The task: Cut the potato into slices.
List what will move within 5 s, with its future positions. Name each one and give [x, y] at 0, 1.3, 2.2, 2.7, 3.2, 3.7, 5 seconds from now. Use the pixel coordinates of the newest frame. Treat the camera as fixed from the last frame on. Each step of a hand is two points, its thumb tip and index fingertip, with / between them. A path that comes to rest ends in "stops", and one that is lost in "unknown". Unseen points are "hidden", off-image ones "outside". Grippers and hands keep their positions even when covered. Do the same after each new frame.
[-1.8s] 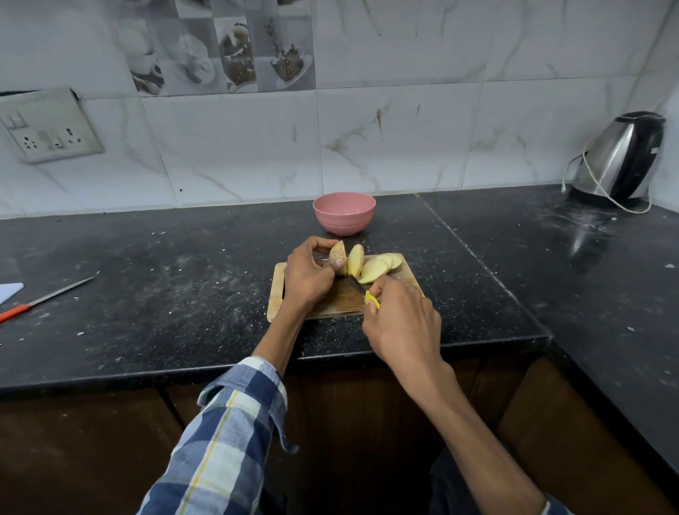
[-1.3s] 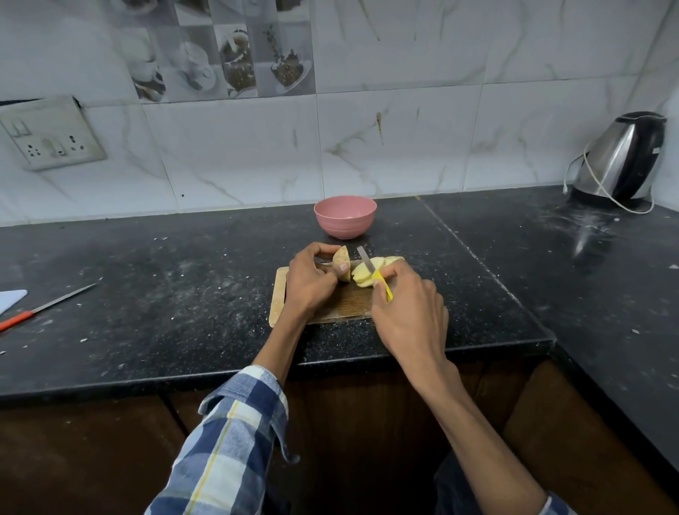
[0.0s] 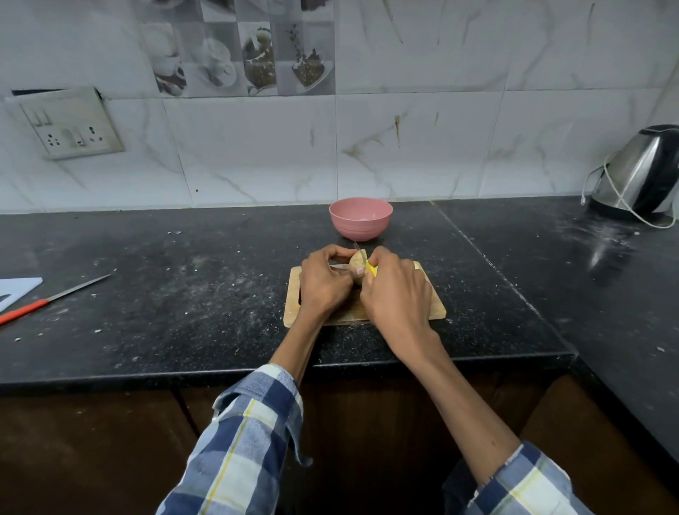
yellow-handled knife: [367, 264] [368, 276] [372, 298] [375, 310] [391, 295] [389, 280] [368, 271]
right hand: [370, 268]/[375, 261] [371, 280]/[372, 270] [370, 292]/[369, 269] [376, 318]/[380, 298] [395, 302]/[398, 299] [390, 289]/[396, 282] [372, 278]/[377, 263]

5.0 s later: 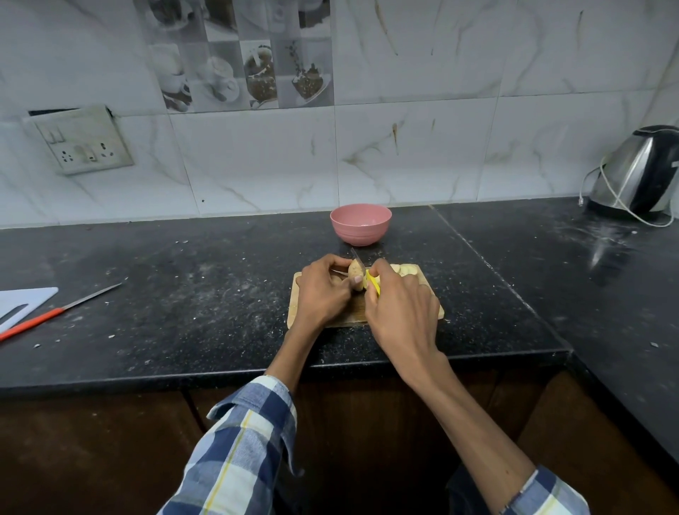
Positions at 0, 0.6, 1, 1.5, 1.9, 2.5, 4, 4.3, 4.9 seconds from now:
yellow-handled knife: [367, 274] [366, 277] [368, 279] [377, 280] [381, 277] [386, 272] [368, 281] stops
left hand: [360, 278]/[353, 268] [361, 276]/[353, 268] [359, 280]/[356, 273] [359, 284]/[355, 277] [333, 285]/[343, 258] [370, 285]/[363, 275] [359, 287]/[352, 269] [357, 287]/[352, 271] [356, 288]/[366, 255]
right hand: [371, 280]/[375, 266] [367, 285]/[371, 271] [377, 287]/[377, 272] [381, 285]/[384, 279] [386, 282]/[387, 278] [390, 279]/[391, 277] [369, 293]/[373, 276] [371, 291]/[372, 272] [373, 286]/[373, 274]

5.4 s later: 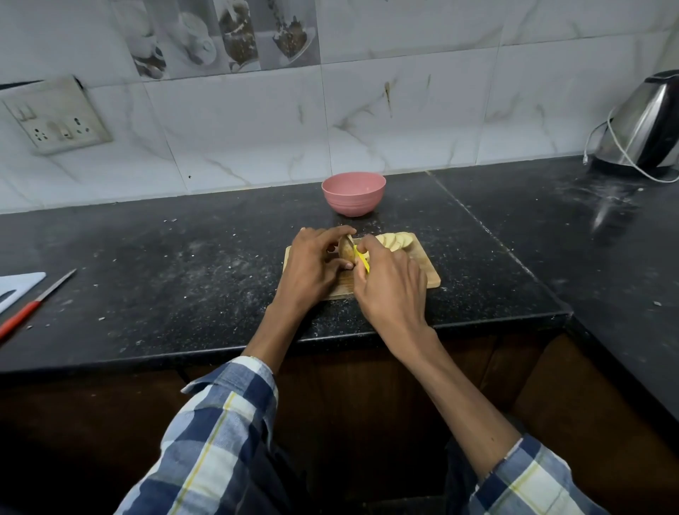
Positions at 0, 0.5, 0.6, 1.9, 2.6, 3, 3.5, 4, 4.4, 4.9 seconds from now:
yellow-handled knife: [359, 254] [359, 254] [359, 253] [353, 260] [353, 267] [365, 279] [423, 239] [414, 223] [407, 214] [416, 213]
potato with a cut face: [347, 250] [348, 250] [347, 250] [345, 249] [346, 247] [348, 246] [358, 246] [374, 246] [388, 234] [385, 237]
left hand: [345, 264]/[351, 233] [346, 262]/[351, 229] [345, 260]/[348, 228] [340, 262]/[348, 230] [350, 243]/[346, 228] [353, 245]/[346, 227] [361, 253]/[360, 224] [379, 254]/[381, 229] [397, 237]/[386, 229] [397, 260]/[379, 218]
right hand: [356, 258]/[359, 240] [359, 261]/[360, 238] [358, 257]/[361, 238] [355, 264]/[355, 247] [353, 272]/[355, 243] [367, 287]/[369, 273] [428, 244]/[426, 243] [394, 225]/[408, 242] [400, 214]/[408, 236] [396, 210]/[401, 239]

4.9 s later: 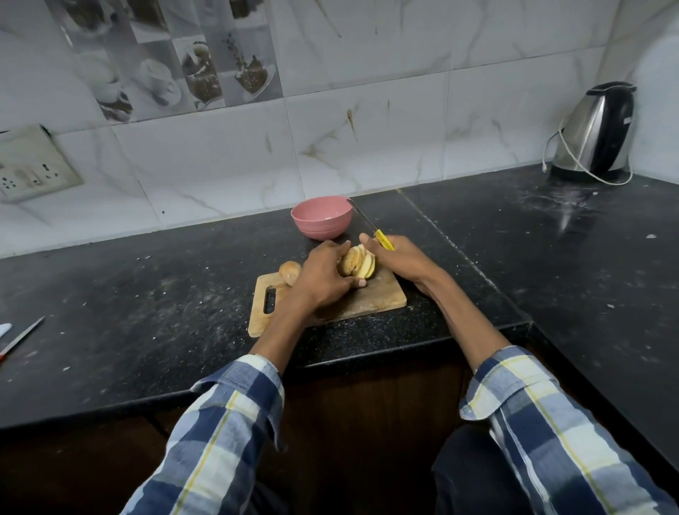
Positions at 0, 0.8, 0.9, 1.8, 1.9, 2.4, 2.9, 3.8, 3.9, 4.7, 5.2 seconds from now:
yellow-handled knife: [380, 235] [368, 235] [368, 235] [368, 237] [367, 237] [365, 238] [365, 238] [381, 214] [376, 225] [364, 281] [365, 305]
potato with a cut face: [350, 261] [350, 257] [349, 258] [345, 258] [345, 258] [336, 255] [340, 255] [337, 280] [335, 288] [326, 295] [331, 292]
left hand: [366, 282]/[346, 241] [357, 263]/[350, 252] [353, 268]/[352, 250] [355, 263]/[342, 249] [353, 265]/[345, 251] [343, 254]/[335, 241] [344, 259]/[341, 244] [318, 283]/[343, 270] [319, 295]/[345, 279] [331, 299]/[331, 285] [326, 301]/[330, 281]
right hand: [358, 234]/[369, 260] [354, 237]/[374, 259] [353, 241]/[372, 257] [351, 250]/[368, 259] [350, 250]/[366, 260] [354, 253]/[369, 261] [348, 255]/[368, 264] [385, 212]/[364, 227] [380, 220]/[358, 235] [363, 290]/[364, 275] [358, 307]/[362, 297]

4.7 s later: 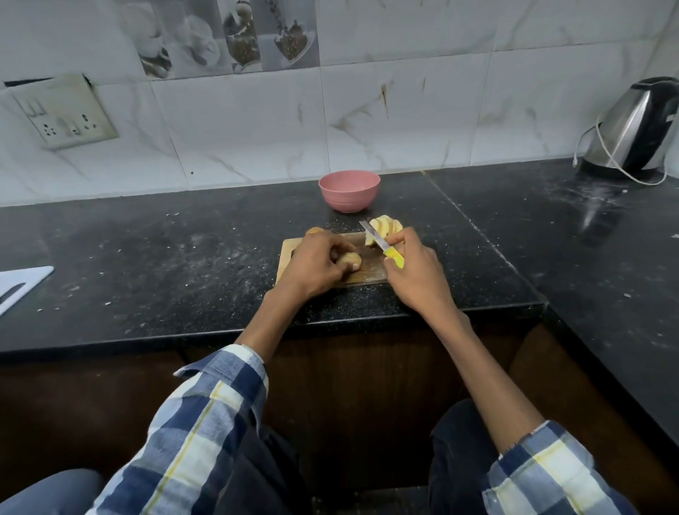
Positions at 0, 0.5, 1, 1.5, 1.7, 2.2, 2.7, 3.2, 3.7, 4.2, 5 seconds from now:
yellow-handled knife: [388, 251] [388, 273] [380, 269] [374, 272] [369, 269] [364, 272] [360, 276] [356, 275] [354, 272] stops
left hand: [355, 265]/[355, 253] [349, 267]/[354, 249] [348, 266]/[353, 249] [348, 266]/[354, 250] [349, 266]/[354, 251] [350, 267]/[352, 251] [338, 265]/[346, 255] [345, 265]/[348, 255] [341, 265]/[346, 252] [345, 263]/[349, 250] [335, 266]/[338, 249]
right hand: [387, 259]/[389, 245] [381, 274]/[385, 265] [380, 270]/[382, 264] [371, 271]/[373, 272] [367, 269]/[369, 267] [360, 274]/[361, 269] [362, 278]/[361, 276] [355, 277]/[356, 269] [350, 273]/[353, 265] stops

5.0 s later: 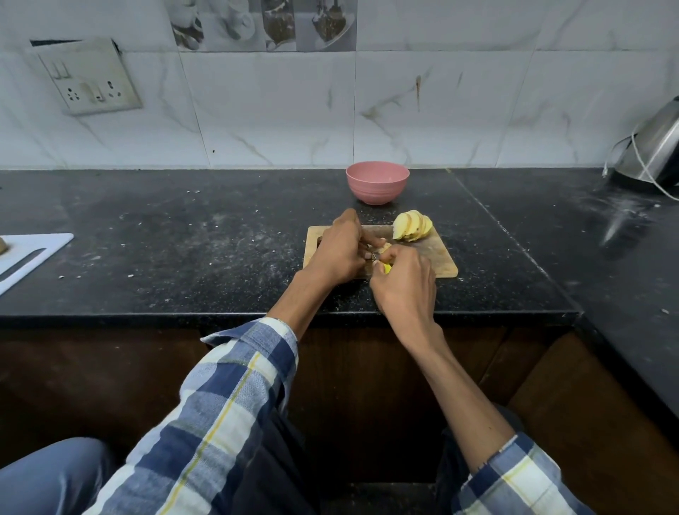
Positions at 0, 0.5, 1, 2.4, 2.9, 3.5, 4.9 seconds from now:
yellow-handled knife: [382, 263] [379, 259] [383, 267] [400, 256] [390, 252] [386, 258] [454, 209]
left hand: [362, 257]/[367, 240] [366, 254]/[369, 242] [369, 259]/[366, 239] [379, 254]/[381, 246] [367, 256]/[377, 246] [365, 253]/[377, 247] [394, 247]/[380, 250]
right hand: [380, 262]/[383, 255] [376, 258]/[376, 252] [378, 265]/[379, 263] [399, 253]/[403, 251] [386, 254]/[388, 252] [378, 254]/[383, 252] [451, 207]/[458, 206]

